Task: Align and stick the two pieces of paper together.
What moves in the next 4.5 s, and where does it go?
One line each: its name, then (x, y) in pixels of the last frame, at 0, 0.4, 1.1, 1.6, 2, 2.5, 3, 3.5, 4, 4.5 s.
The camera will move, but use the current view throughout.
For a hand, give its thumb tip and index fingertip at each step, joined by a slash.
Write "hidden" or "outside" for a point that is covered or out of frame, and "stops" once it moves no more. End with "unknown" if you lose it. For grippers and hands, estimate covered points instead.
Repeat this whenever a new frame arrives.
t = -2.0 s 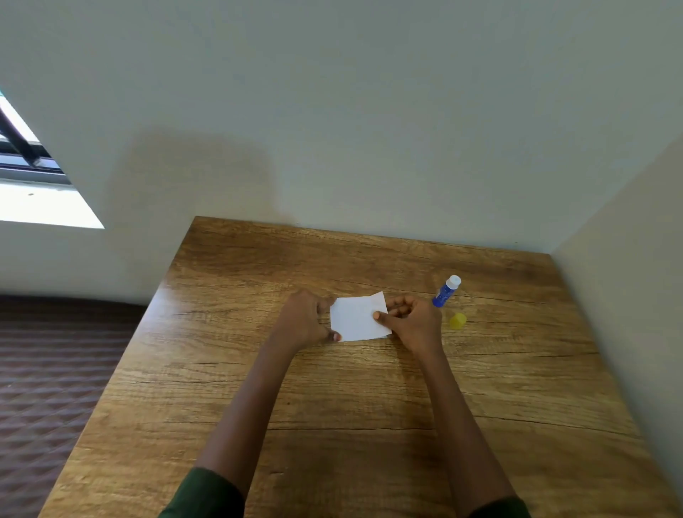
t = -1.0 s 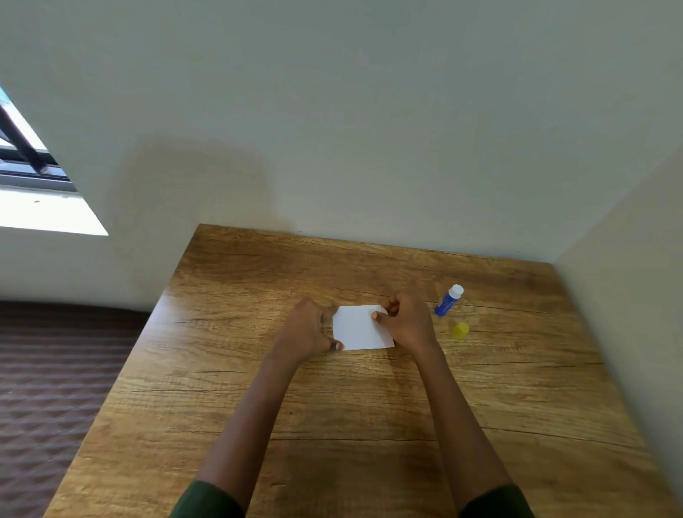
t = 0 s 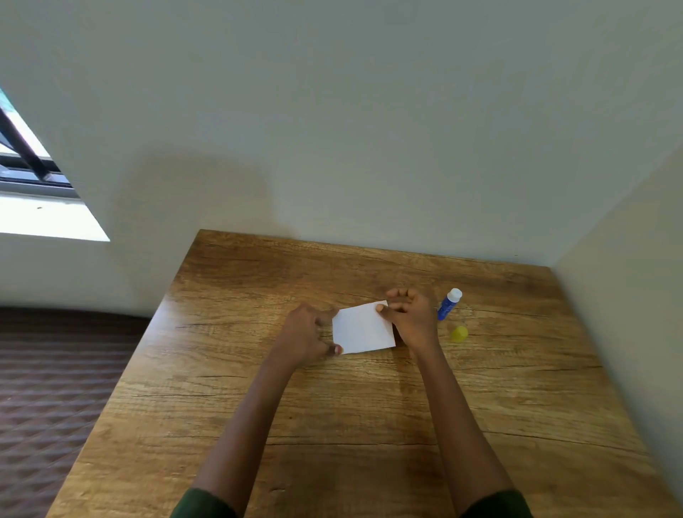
white paper squares stuck together: (363, 328) (367, 320) (379, 327) (379, 328) (376, 323) (379, 326) (374, 340) (370, 330) (377, 321) (380, 345)
left hand: (344, 348)/(336, 308) (335, 305)/(334, 291) (360, 299)/(364, 302) (359, 295)/(366, 301) (352, 294)/(359, 298) (360, 284)/(360, 278) (391, 295)/(384, 301) (368, 280)/(365, 291) (353, 276)/(361, 290) (396, 299)/(385, 302)
right hand: (378, 304)/(388, 295) (388, 297)/(398, 286) (372, 298)/(374, 300) (399, 302)/(397, 303) (409, 294)/(400, 300) (400, 302)/(396, 304) (390, 314)/(386, 314) (402, 318)/(398, 318) (399, 299)/(395, 301) (388, 308)/(385, 309)

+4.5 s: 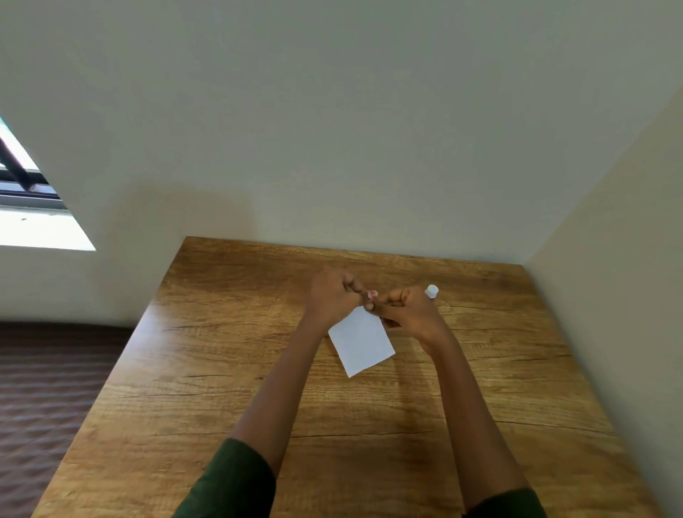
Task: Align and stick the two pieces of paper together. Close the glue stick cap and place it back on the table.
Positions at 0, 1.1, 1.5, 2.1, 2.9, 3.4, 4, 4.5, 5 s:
white paper squares stuck together: (361, 340) (360, 287) (359, 291) (359, 298) (356, 307) (354, 339) (355, 349) stops
blue glue stick: (430, 294) (430, 294) (430, 294) (430, 294) (430, 294) (430, 294) (430, 294) (430, 294) (412, 293)
left hand: (375, 295)/(365, 298) (369, 316)/(363, 309) (363, 317)/(356, 307) (365, 328)/(353, 304) (330, 315)/(333, 313) (331, 319)/(332, 311) (336, 330)/(327, 320) (353, 314)/(351, 316) (390, 318)/(382, 306)
right hand: (367, 304)/(365, 305) (380, 310)/(386, 301) (378, 315)/(389, 300) (366, 315)/(369, 308) (389, 322)/(385, 311) (372, 324)/(377, 316) (396, 321)/(400, 316) (433, 298)/(445, 294) (402, 291)/(415, 301)

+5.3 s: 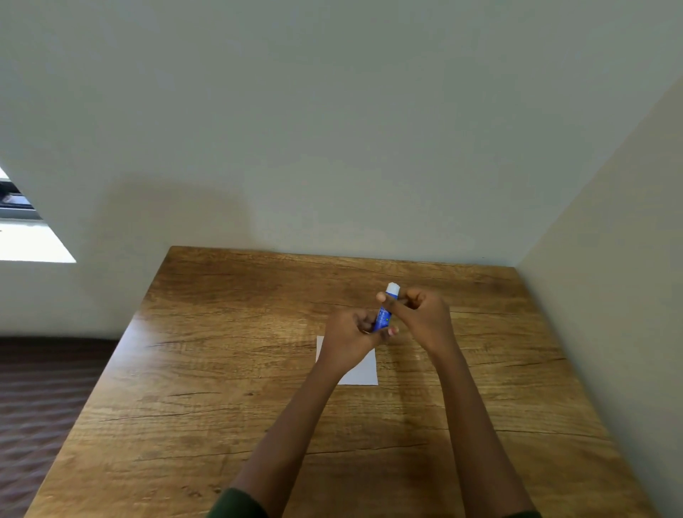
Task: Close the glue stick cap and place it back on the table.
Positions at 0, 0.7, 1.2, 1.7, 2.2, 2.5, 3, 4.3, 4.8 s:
blue glue stick: (386, 308) (383, 306) (364, 286) (358, 291) (362, 294) (368, 291) (369, 288) (362, 293) (369, 295)
left hand: (398, 329)/(390, 324) (382, 312)/(386, 315) (363, 291)/(373, 294) (361, 293)/(370, 292) (365, 298)/(372, 299) (370, 295)/(376, 293) (372, 294)/(376, 290) (369, 297)/(372, 294) (373, 300)/(377, 297)
right hand: (379, 295)/(388, 310) (381, 287)/(371, 291) (367, 306)/(352, 314) (349, 313)/(356, 311) (357, 312)/(356, 314) (365, 305)/(353, 310) (364, 305)/(360, 307) (366, 306)/(352, 314) (368, 307)/(358, 316)

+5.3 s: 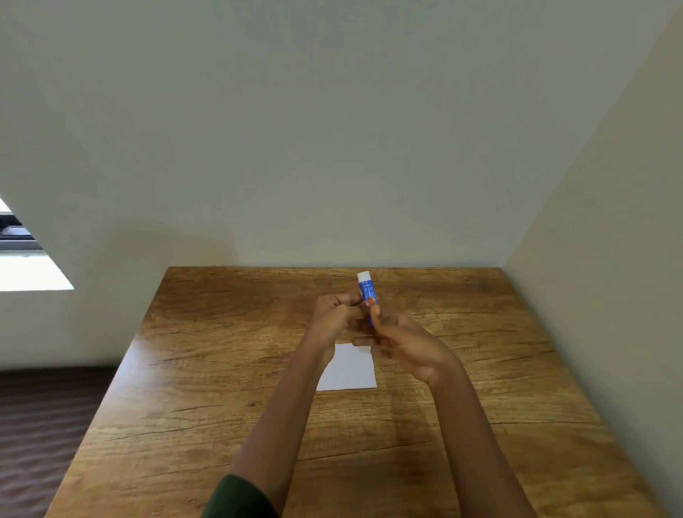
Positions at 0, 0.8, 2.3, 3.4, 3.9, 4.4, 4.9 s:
right hand: (365, 307)/(350, 316) (369, 317)/(356, 325) (354, 323)/(369, 318) (372, 314)/(357, 325) (373, 310)/(352, 326) (371, 310)/(357, 326) (354, 325)/(362, 323)

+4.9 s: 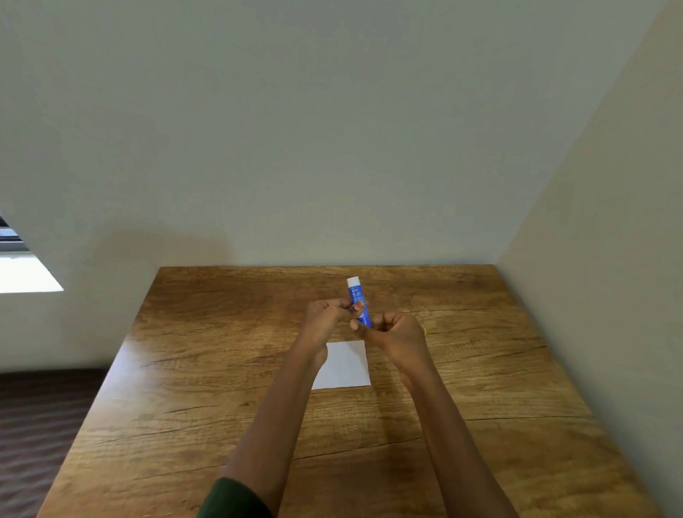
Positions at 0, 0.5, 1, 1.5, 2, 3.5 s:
blue glue stick: (360, 302) (362, 311) (365, 333) (365, 335) (366, 335) (394, 334)
yellow glue stick cap: (419, 335) (419, 335) (403, 320) (371, 306) (369, 308) (399, 320)
left hand: (365, 309)/(368, 306) (367, 317)/(366, 310) (372, 339)/(367, 328) (371, 341)/(369, 331) (370, 342)/(367, 333) (344, 322)/(343, 319)
right hand: (348, 323)/(356, 322) (414, 323)/(425, 311) (402, 322)/(407, 311) (370, 308)/(369, 294) (366, 310)/(367, 300) (388, 337)/(396, 322)

